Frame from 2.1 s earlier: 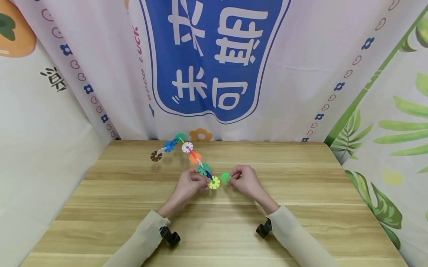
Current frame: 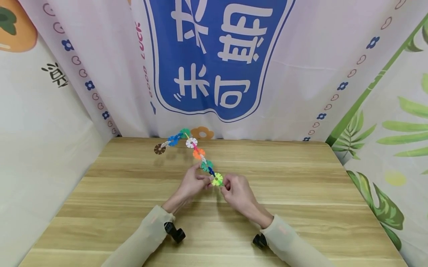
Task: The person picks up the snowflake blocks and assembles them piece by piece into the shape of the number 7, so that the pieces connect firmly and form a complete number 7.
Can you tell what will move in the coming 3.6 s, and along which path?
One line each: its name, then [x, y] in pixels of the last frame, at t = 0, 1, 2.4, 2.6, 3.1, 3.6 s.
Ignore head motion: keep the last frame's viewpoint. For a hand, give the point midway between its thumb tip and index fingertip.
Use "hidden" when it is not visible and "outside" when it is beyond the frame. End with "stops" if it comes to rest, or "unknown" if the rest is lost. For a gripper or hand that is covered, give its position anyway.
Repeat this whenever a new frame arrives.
multicolored snowflake block chain: [199, 154] [216, 164] [230, 181] [232, 184] [236, 188] [238, 188]
light green snowflake block: [221, 184] [228, 207] [237, 231] [241, 231] [248, 231] [245, 233]
left hand: [205, 173] [214, 188] [192, 160] [194, 160] [199, 161] [201, 162]
right hand: [217, 188] [223, 176] [228, 185] [230, 186] [235, 188] [236, 189]

